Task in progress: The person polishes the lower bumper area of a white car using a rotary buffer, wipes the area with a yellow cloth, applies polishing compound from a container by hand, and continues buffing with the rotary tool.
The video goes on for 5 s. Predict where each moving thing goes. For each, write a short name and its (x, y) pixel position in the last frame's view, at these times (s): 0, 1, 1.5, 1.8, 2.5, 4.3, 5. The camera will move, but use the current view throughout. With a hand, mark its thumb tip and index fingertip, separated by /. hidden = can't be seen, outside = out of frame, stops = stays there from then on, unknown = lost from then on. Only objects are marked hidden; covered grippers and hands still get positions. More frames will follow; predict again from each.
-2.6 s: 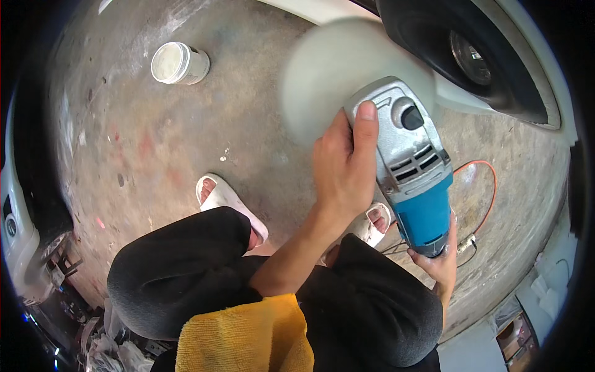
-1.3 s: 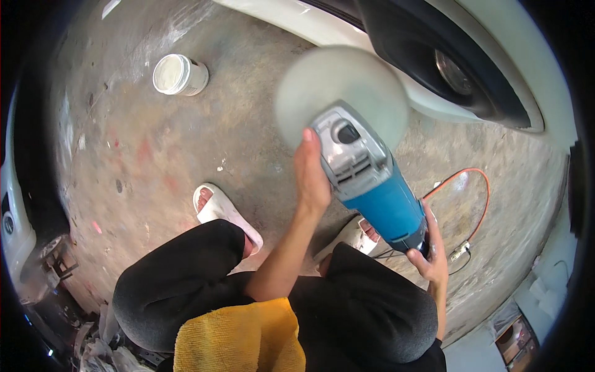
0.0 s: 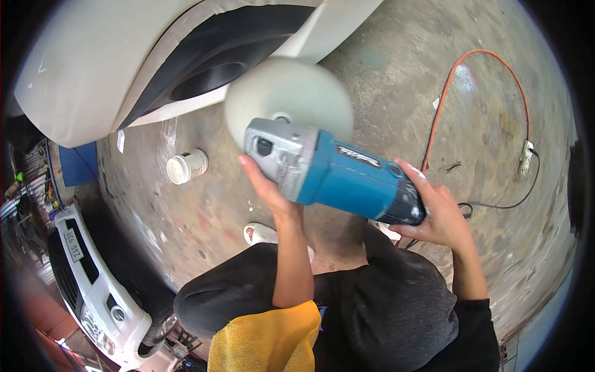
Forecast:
blue rotary buffer with white pad: (314, 156) (313, 157) (233, 158) (207, 152) (228, 190) (184, 188) (213, 151)
left hand: (239, 160)/(264, 133) (237, 159)/(263, 133) (189, 165)/(208, 144) (174, 160)/(191, 138) (188, 204)/(209, 189) (169, 230)/(176, 208) (181, 167)/(202, 148)
right hand: (397, 228)/(400, 158) (401, 221)/(398, 151) (318, 196)/(295, 129) (278, 188)/(254, 125) (287, 254)/(276, 187) (243, 217)/(219, 177) (274, 196)/(255, 145)

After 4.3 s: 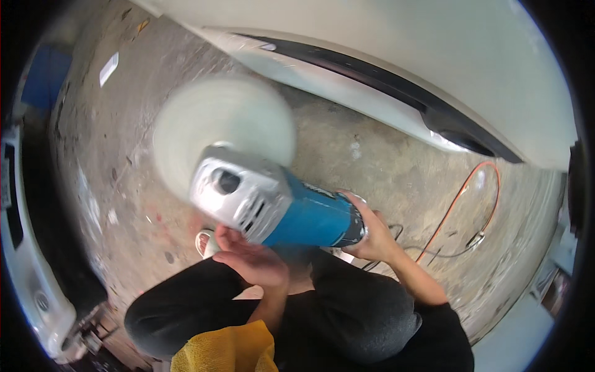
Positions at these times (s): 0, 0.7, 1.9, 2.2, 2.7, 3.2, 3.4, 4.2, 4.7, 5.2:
blue rotary buffer with white pad: (260, 191) (328, 162) (310, 154) (305, 155) (308, 146) (301, 150) (318, 164) (309, 156) (308, 153) (329, 168)
left hand: (215, 247)/(223, 211) (270, 159)/(299, 146) (259, 150)/(291, 137) (257, 149)/(290, 136) (254, 148)/(290, 136) (249, 149)/(284, 132) (264, 155)/(300, 143) (261, 152)/(297, 141) (265, 151)/(294, 140) (296, 152)/(322, 149)
right hand: (341, 249)/(336, 199) (388, 236)/(402, 187) (381, 232)/(389, 181) (376, 230)/(382, 179) (376, 225)/(381, 174) (379, 225)/(386, 172) (395, 242)/(405, 190) (386, 235)/(388, 176) (364, 227)/(382, 171) (377, 262)/(407, 205)

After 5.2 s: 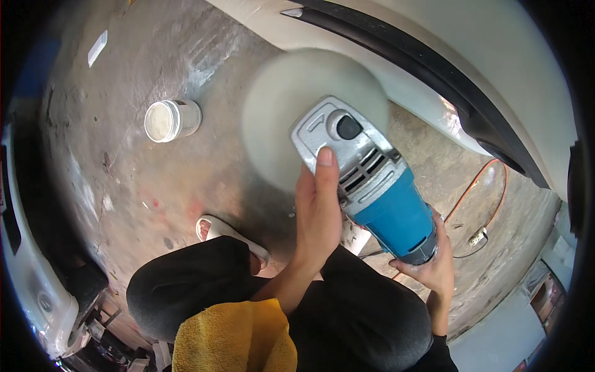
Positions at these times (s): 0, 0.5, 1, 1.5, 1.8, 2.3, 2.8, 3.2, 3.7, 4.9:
blue rotary buffer with white pad: (351, 160) (348, 149) (331, 146) (324, 139) (330, 155) (279, 114) (258, 112) (251, 106) (241, 106) (230, 103)
left hand: (322, 145)/(346, 138) (296, 141)/(325, 126) (273, 144)/(303, 121) (259, 142)/(295, 117) (272, 151)/(304, 129) (241, 128)/(265, 108) (221, 134)/(244, 108) (210, 129)/(233, 99) (197, 129)/(222, 99) (174, 124)/(205, 92)
right hand: (392, 261)/(427, 203) (397, 252)/(433, 193) (400, 219)/(422, 166) (396, 220)/(422, 164) (395, 233)/(420, 177) (345, 185)/(363, 134) (333, 169)/(348, 120) (333, 164)/(345, 115) (329, 164)/(341, 114) (325, 170)/(340, 112)

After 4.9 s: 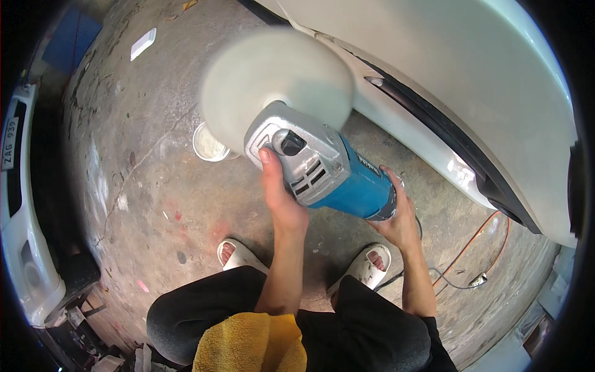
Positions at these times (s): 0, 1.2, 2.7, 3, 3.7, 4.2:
blue rotary buffer with white pad: (299, 144) (311, 145) (373, 160) (334, 157) (335, 156) (323, 151)
left hand: (258, 154)/(282, 129) (267, 157)/(289, 131) (353, 174)/(365, 158) (307, 162)/(322, 146) (341, 182)/(336, 159) (328, 178)/(328, 157)
right hand: (363, 215)/(385, 168) (377, 215)/(397, 169) (416, 272)/(456, 215) (394, 242)/(421, 184) (383, 213)/(396, 171) (374, 209)/(388, 164)

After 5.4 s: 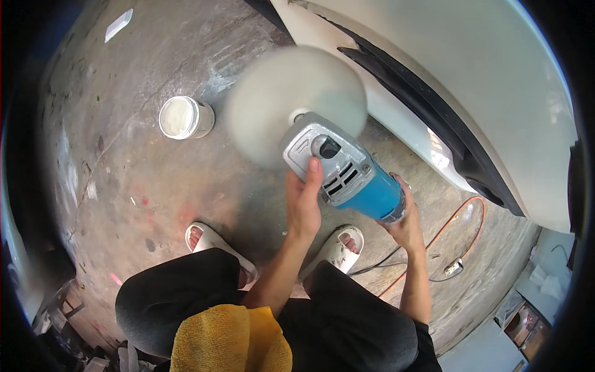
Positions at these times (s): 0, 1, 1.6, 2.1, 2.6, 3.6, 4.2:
blue rotary buffer with white pad: (325, 151) (364, 184) (366, 168) (359, 161) (352, 162) (346, 177) (342, 172)
left hand: (312, 160)/(317, 144) (355, 183)/(360, 174) (365, 169)/(364, 160) (357, 164)/(353, 152) (352, 165)/(349, 152) (331, 168)/(340, 158) (330, 170)/(339, 159)
right hand: (373, 218)/(395, 176) (395, 269)/(427, 225) (390, 261)/(423, 216) (381, 251)/(413, 208) (378, 247)/(409, 205) (386, 275)/(395, 231) (373, 269)/(401, 217)

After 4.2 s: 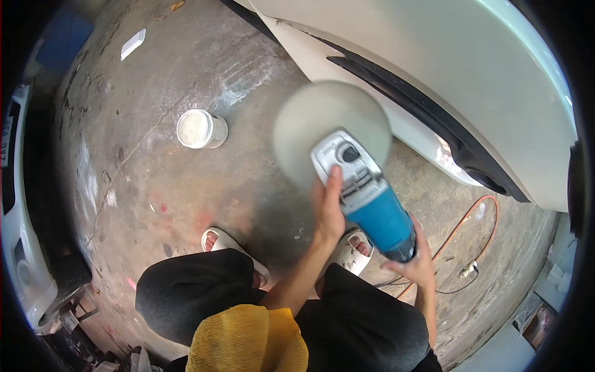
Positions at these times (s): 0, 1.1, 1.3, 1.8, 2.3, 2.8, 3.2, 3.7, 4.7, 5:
blue rotary buffer with white pad: (350, 172) (285, 129) (274, 120) (258, 98) (278, 117) (265, 107) (283, 116) (293, 122) (332, 160) (352, 170)
left hand: (335, 168)/(345, 160) (247, 137)/(261, 116) (233, 133)/(252, 113) (207, 114)/(230, 92) (235, 129)/(255, 109) (226, 122)/(247, 102) (243, 129)/(262, 108) (252, 131)/(273, 113) (301, 160)/(316, 147) (319, 166)/(333, 155)
right hand: (384, 267)/(410, 216) (343, 195)/(357, 150) (336, 191)/(349, 145) (323, 170)/(338, 120) (333, 188)/(350, 142) unknown

